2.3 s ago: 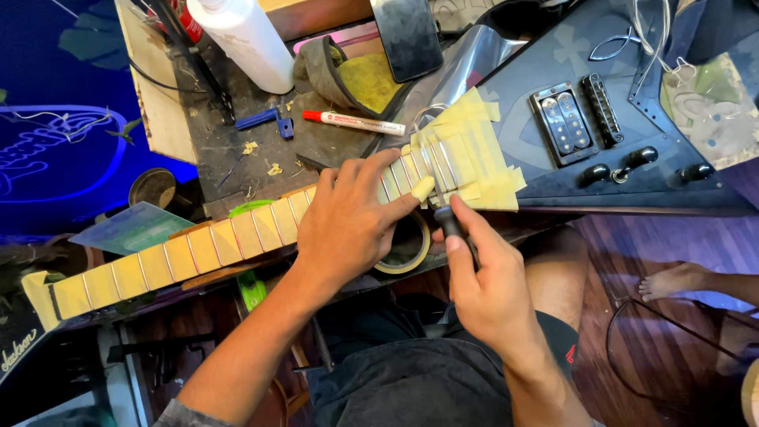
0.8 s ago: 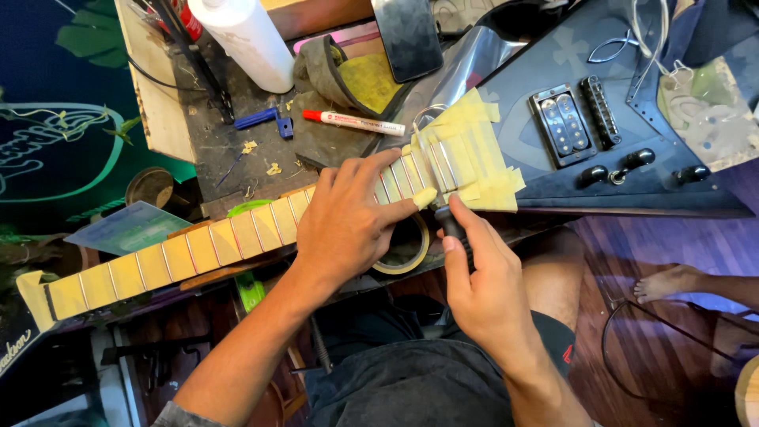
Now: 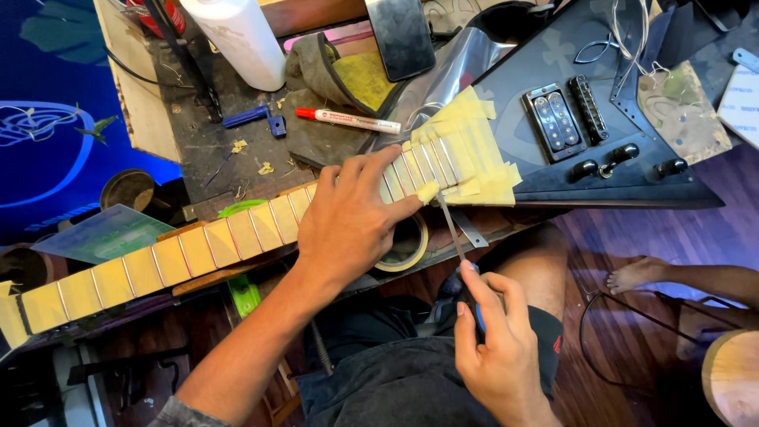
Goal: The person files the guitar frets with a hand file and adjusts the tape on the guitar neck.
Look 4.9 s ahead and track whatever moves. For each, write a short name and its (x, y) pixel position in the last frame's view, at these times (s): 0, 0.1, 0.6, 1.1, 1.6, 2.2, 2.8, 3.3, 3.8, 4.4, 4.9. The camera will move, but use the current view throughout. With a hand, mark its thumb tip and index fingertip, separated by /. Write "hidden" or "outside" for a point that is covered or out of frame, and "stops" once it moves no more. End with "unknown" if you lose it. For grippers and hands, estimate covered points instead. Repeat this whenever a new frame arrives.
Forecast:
hand file with black and blue handle: (460, 251) (456, 243) (456, 234) (458, 242) (457, 241) (445, 204) (442, 200) (444, 208) (451, 221) (506, 223) (525, 267)
left hand: (387, 215)/(416, 202) (392, 212)/(413, 197) (393, 213)/(413, 195) (393, 210)/(412, 197) (391, 211)/(413, 200) (391, 211)/(415, 194) (392, 212)/(413, 196) (394, 212)/(416, 199) (390, 210)/(412, 200) (417, 209)/(410, 171) (409, 204)/(404, 170)
right hand: (466, 305)/(469, 266) (460, 295)/(461, 253) (462, 291)/(466, 244) (465, 291)/(470, 245) (463, 290)/(468, 246) (450, 250)/(453, 204) (451, 243)/(454, 196) (450, 253)/(453, 204) (452, 273)/(452, 226) (508, 268)/(520, 220) (543, 315)/(546, 271)

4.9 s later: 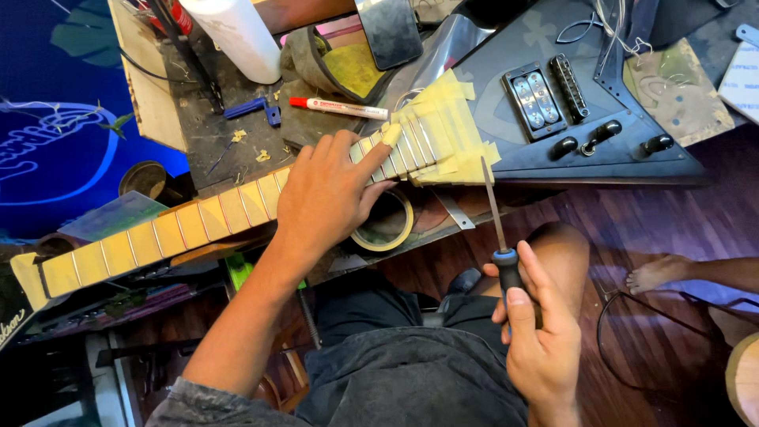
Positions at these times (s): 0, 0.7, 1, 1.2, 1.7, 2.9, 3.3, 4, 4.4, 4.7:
hand file with black and blue handle: (502, 243) (466, 225) (465, 221) (446, 214) (441, 209) (427, 165) (427, 166) (451, 221) (449, 214) (433, 167)
left hand: (389, 184)/(383, 150) (385, 190)/(387, 160) (389, 190)/(396, 169) (391, 189)/(400, 177) (381, 194)/(401, 179) (390, 189)/(398, 171) stops
right hand: (518, 289)/(522, 246) (486, 272)/(482, 225) (484, 267)/(481, 219) (465, 257)/(459, 214) (453, 249)/(451, 209) (440, 200)/(432, 159) (441, 201)/(431, 163) (467, 264)/(463, 224) (458, 253)/(453, 214) (439, 210)/(434, 167)

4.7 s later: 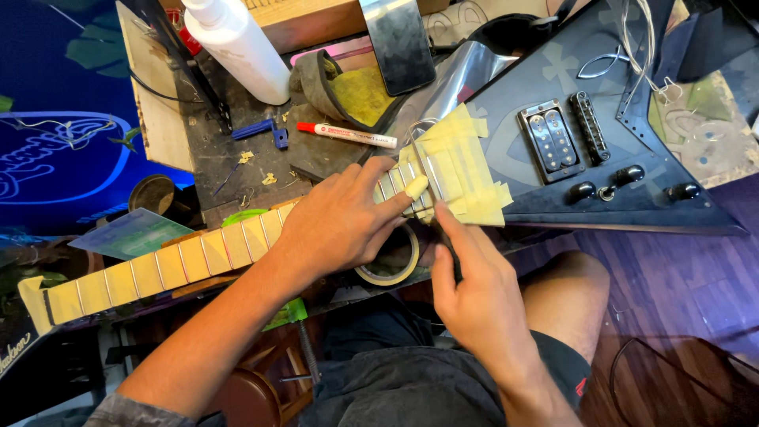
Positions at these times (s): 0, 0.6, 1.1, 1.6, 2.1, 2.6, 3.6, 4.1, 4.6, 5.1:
hand file with black and blue handle: (439, 205) (454, 255) (447, 240) (439, 210) (437, 201) (436, 203) (438, 212) (444, 224) (451, 258) (451, 232)
left hand: (398, 222)/(400, 199) (398, 220)/(400, 197) (399, 222)/(402, 198) (400, 223)/(401, 198) (393, 225)/(407, 207) (396, 225)/(406, 207) (391, 221)/(417, 209) (390, 226)/(412, 211) stops
right hand: (443, 250)/(440, 206) (462, 303)/(457, 261) (457, 284)/(454, 238) (453, 248)/(444, 206) (451, 236)/(440, 198) (445, 243)/(439, 199) (440, 253)/(438, 210) (455, 269)/(456, 223) (463, 309)/(465, 264) (467, 275)/(464, 231)

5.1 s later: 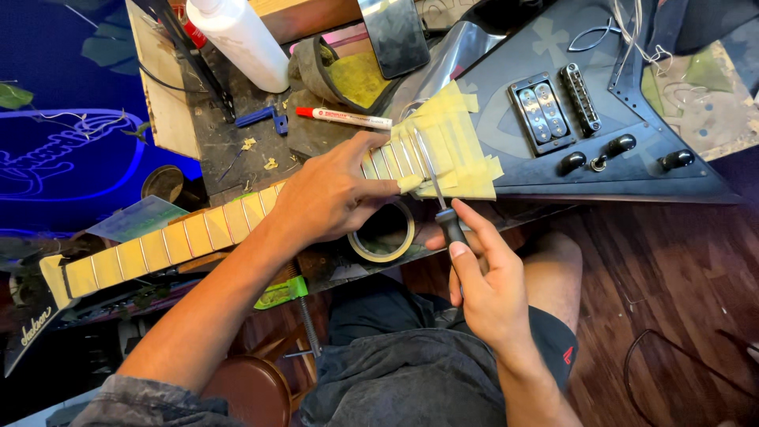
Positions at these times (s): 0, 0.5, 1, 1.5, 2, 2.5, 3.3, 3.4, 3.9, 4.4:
hand file with black and blue handle: (442, 205) (432, 188) (444, 233) (435, 201) (425, 177) (424, 173) (436, 206) (433, 195) (438, 212) (443, 225)
left hand: (380, 196)/(405, 192) (380, 205)/(401, 190) (378, 204)/(400, 192) (379, 206)/(405, 188) (390, 199)/(398, 178) (389, 192)/(407, 176) (375, 204)/(406, 186) (377, 204)/(407, 186) (378, 201)/(411, 184) (379, 204)/(403, 188)
right hand: (459, 246)/(455, 204) (448, 224)/(444, 185) (453, 279)/(457, 238) (446, 237)/(444, 199) (436, 214)/(437, 173) (434, 207)/(432, 165) (441, 244)/(446, 205) (441, 235)/(445, 193) (444, 255)/(447, 210) (449, 270)/(452, 225)

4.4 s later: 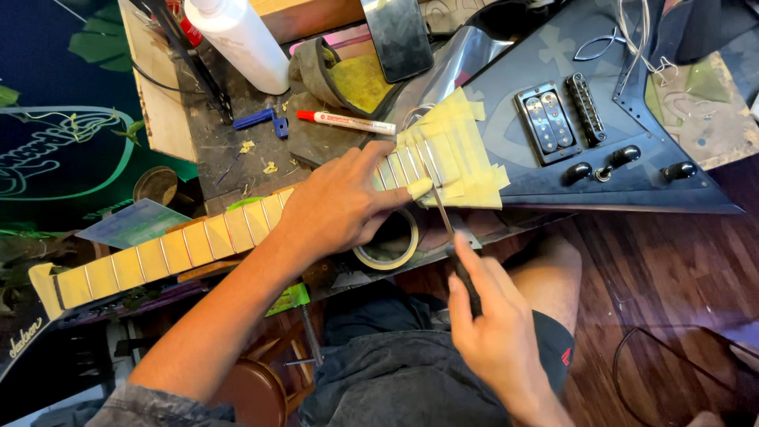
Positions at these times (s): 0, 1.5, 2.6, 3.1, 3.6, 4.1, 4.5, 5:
hand file with black and blue handle: (451, 235) (454, 239) (451, 224) (446, 232) (455, 251) (453, 236) (450, 206) (442, 230)
right hand: (456, 280)/(460, 235) (473, 284)/(468, 239) (464, 264)/(464, 221) (453, 273)/(458, 231) (470, 295)/(470, 251) (468, 276)/(464, 233) (460, 245)/(464, 202) (452, 274)/(448, 232)

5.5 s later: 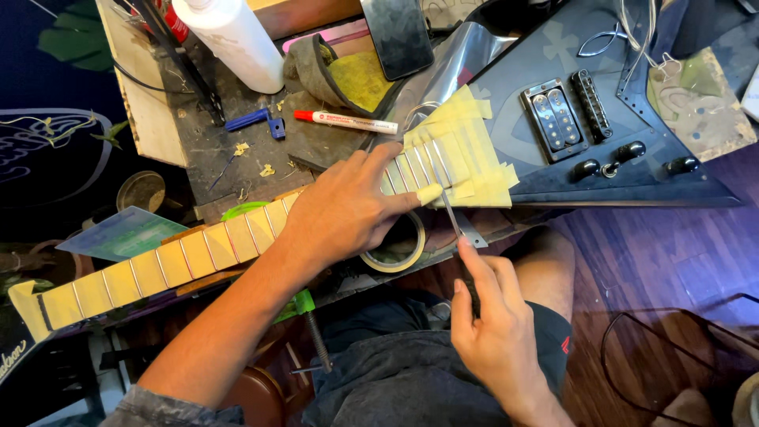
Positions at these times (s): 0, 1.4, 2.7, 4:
hand file with black and blue handle: (459, 237) (457, 231) (497, 206) (465, 248)
left hand: (392, 214)/(422, 198) (410, 205)/(407, 184) stops
right hand: (462, 284)/(464, 241) (465, 293)/(460, 241) (495, 250)/(511, 204) (470, 291)/(471, 252)

